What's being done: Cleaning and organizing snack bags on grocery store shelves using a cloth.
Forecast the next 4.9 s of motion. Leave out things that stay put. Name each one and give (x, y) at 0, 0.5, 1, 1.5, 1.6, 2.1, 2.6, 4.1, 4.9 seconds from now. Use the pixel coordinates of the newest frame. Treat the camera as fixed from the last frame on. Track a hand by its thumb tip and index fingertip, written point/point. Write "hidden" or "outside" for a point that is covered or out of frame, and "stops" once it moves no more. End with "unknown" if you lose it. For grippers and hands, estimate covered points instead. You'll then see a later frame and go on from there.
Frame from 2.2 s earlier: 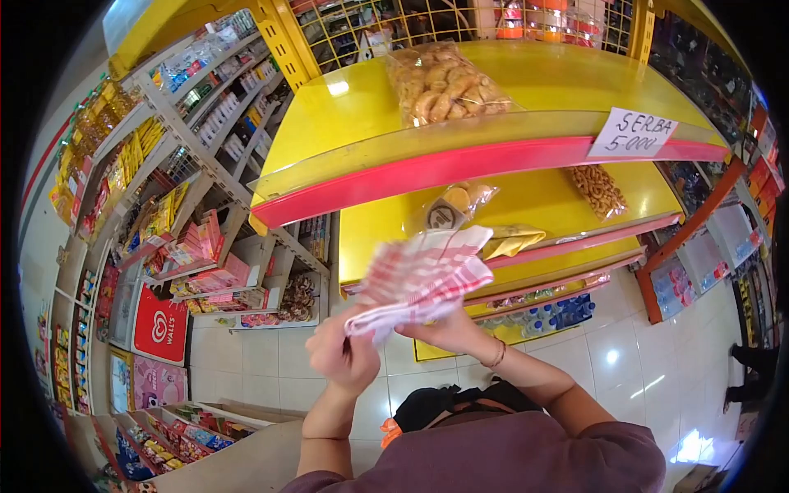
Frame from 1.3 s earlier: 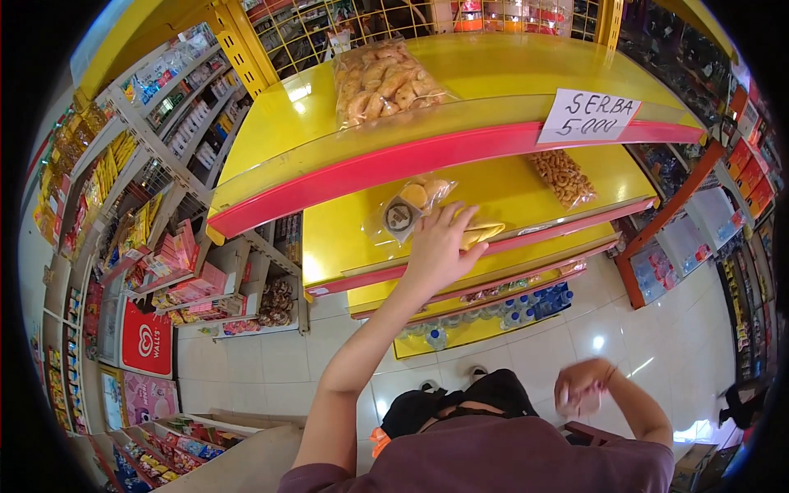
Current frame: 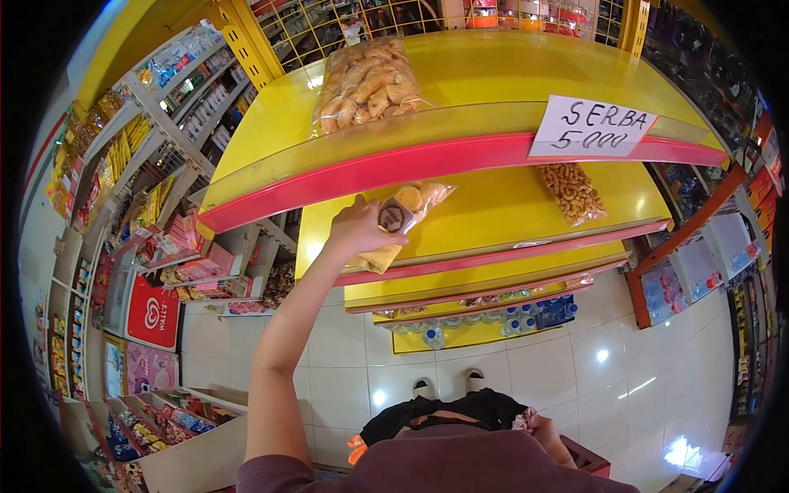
red and white checked cloth: (525, 422) (515, 416) (511, 427) (474, 456) stops
yellow cleaning cloth: (378, 255) (374, 252) (372, 258) (370, 293) (369, 311) (350, 392) (372, 372) (327, 242) (346, 184)
clear bag of round yellow cookies: (406, 207) (416, 208) (417, 206) (433, 333) (434, 348) (437, 292) (436, 228) (450, 203) (473, 182)
left hand: (402, 243)/(374, 210) (392, 233)/(382, 204) (386, 233)/(380, 194) (382, 322)/(423, 295) (384, 338)/(437, 322) (407, 370)/(407, 328) (380, 362)/(391, 350) (307, 237)/(333, 234) (334, 190)/(353, 177)
right hand: (525, 423)/(527, 419) (507, 418)/(521, 398) (507, 414)/(517, 405) (511, 370)/(503, 343) (461, 363)/(452, 314) (419, 341)/(437, 282) (427, 241)/(434, 204) (456, 195)/(477, 168) (487, 182)/(503, 167)

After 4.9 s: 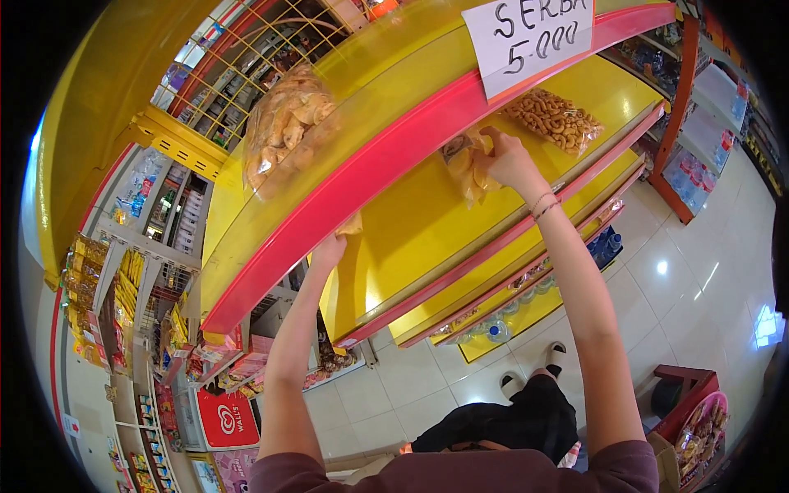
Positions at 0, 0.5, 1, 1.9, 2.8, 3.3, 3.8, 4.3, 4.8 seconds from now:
yellow cleaning cloth: (350, 224) (355, 219) (354, 209) (449, 247) (411, 310) (401, 315) (496, 267) (430, 308) (369, 342)
left hand: (343, 236)/(355, 215) (344, 228)/(356, 208) (361, 218)/(363, 208) (435, 262)/(460, 247) (428, 320)/(407, 299) (416, 307)/(388, 311) (511, 279)/(496, 256) (574, 236)/(571, 211) (386, 349)/(374, 330)
right hand: (482, 157)/(490, 135) (498, 219)/(502, 197) (488, 224)/(505, 219) (497, 227)/(514, 226) (497, 216)/(505, 211) (546, 197)/(542, 184) (544, 193)/(544, 185) stops

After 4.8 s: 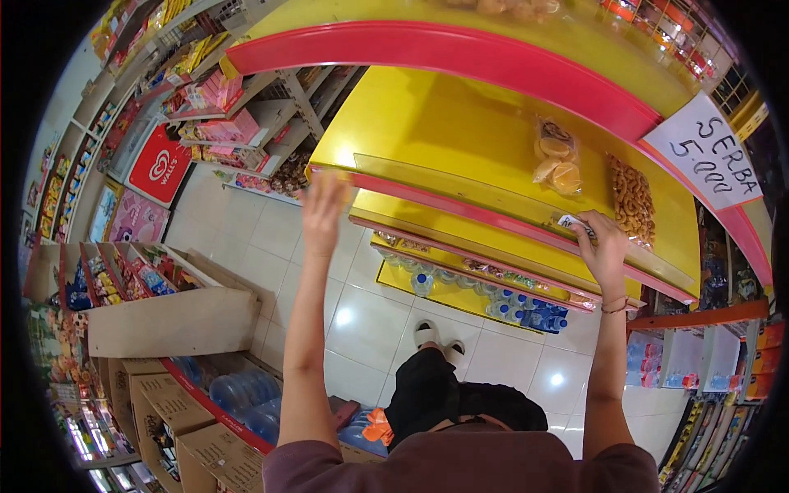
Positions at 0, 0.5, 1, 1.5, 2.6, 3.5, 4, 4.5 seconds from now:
yellow cleaning cloth: (330, 186) (344, 191) (479, 235) (611, 286) (673, 312) (660, 311) (663, 292) (574, 263)
left hand: (337, 204)/(344, 181) (354, 189)/(349, 184) (477, 235)/(466, 227) (609, 288)/(602, 282) (509, 195)/(512, 160) (481, 182)/(466, 161) (486, 187)/(469, 168) (491, 191)/(473, 171)
right hand: (576, 226)/(583, 223) (574, 235)/(578, 225) (663, 272)/(668, 261) (675, 281)/(679, 274) (673, 312)/(681, 312) (660, 314)/(671, 316) (659, 284)/(677, 290) (567, 261)/(587, 249)

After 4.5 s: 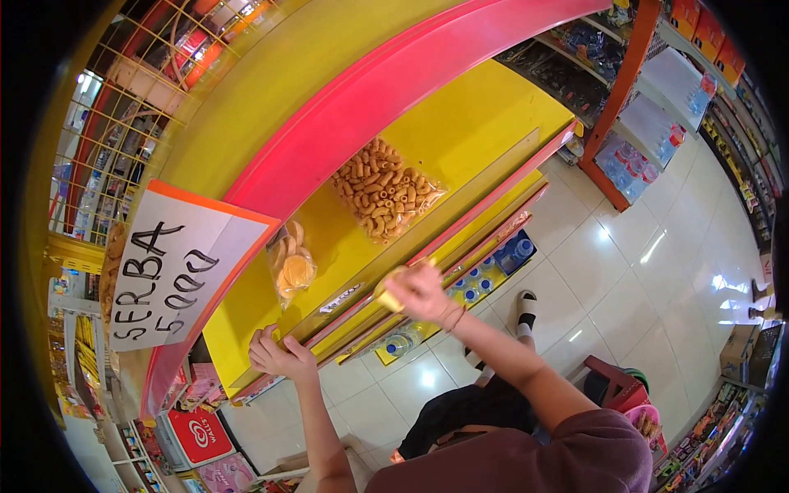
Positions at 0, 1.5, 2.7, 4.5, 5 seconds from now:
yellow cleaning cloth: (401, 287) (414, 271) (329, 342) (233, 321) (226, 334)
left hand: (285, 334)/(272, 328) (290, 331)/(276, 328) (351, 380)/(319, 367) (235, 329)/(233, 314) (217, 333)/(216, 321)
right hand: (401, 284)/(390, 271) (424, 281)/(403, 280) (344, 353)/(319, 345) (303, 252)/(287, 225) (296, 289)/(280, 255)

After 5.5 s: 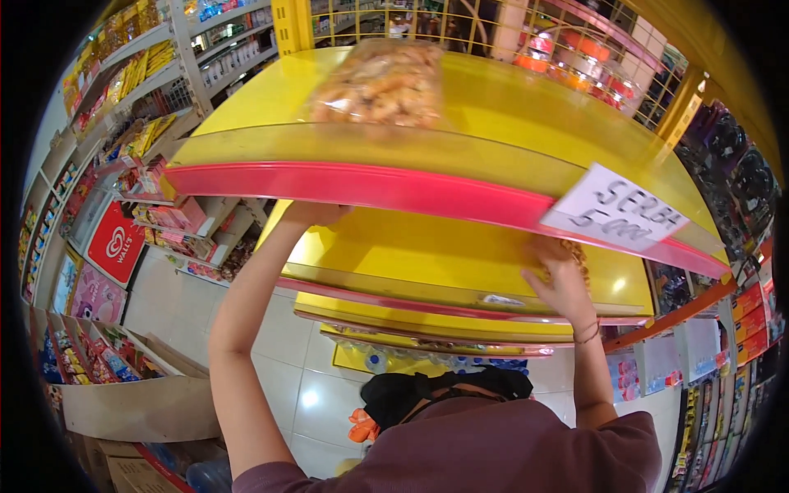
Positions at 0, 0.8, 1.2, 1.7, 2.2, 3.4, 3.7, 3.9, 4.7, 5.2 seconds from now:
yellow cleaning cloth: (373, 234) (471, 263) (563, 253) (559, 220) (560, 214) (576, 192) (631, 254) (650, 289) (627, 228) (623, 266)
clear bag of orange macaroni snacks: (572, 259) (590, 272) (657, 280) (671, 341) (625, 372) (609, 384) (607, 384) (609, 380) (603, 377) (599, 381)
left hand: (357, 195)/(355, 182) (467, 263)/(481, 257) (548, 256)/(567, 250) (546, 227)/(564, 232) (549, 219)/(565, 223) (579, 197)/(585, 191) (628, 261)/(632, 256) (653, 283)/(653, 279) (615, 230)/(631, 239) (609, 273)/(628, 278)
right hand: (531, 275)/(531, 250) (586, 245)/(585, 226) (658, 258)/(646, 250) (664, 347)/(659, 329) (617, 382)/(613, 365) (597, 396)/(598, 380) (597, 395)/(597, 381) (598, 392)/(598, 378) (591, 388)/(593, 374) (588, 392)/(590, 379)

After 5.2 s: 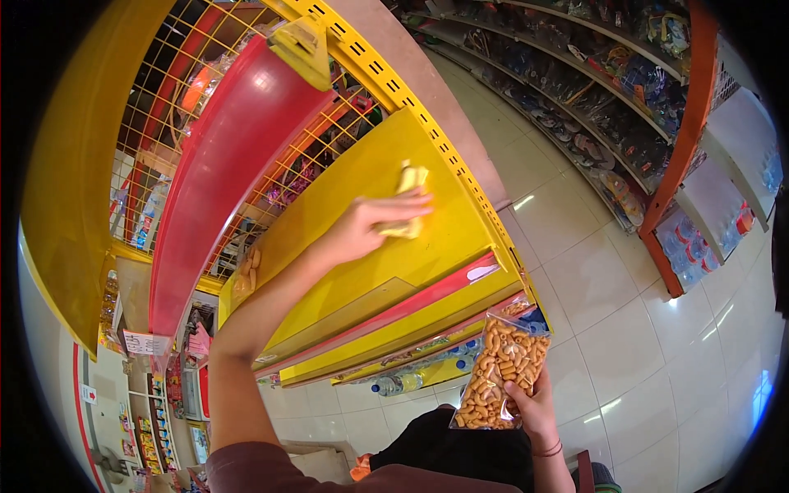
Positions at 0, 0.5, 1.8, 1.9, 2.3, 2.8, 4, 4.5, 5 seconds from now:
yellow cleaning cloth: (407, 203) (352, 238) (450, 211) (442, 232) (332, 277) (363, 177) (430, 192) (425, 215) (431, 211)
clear bag of orange macaroni snacks: (502, 372) (503, 367) (508, 378) (505, 379) (496, 372) (482, 376) (528, 380) (526, 381) (509, 378)
left hand: (394, 230)/(427, 209) (345, 252)/(369, 240) (421, 241)/(462, 239) (406, 257)/(446, 260) (309, 304)/(334, 304) (332, 194)/(360, 160) (413, 207)/(425, 194) (397, 225)/(415, 210) (420, 237)/(439, 220)
right hand: (507, 384)/(528, 352) (506, 378)/(530, 346) (510, 387)/(538, 358) (509, 387)/(537, 358) (498, 381)/(527, 352) (489, 385)/(517, 357) (531, 387)/(556, 362) (525, 385)/(550, 361) (511, 384)/(538, 359)

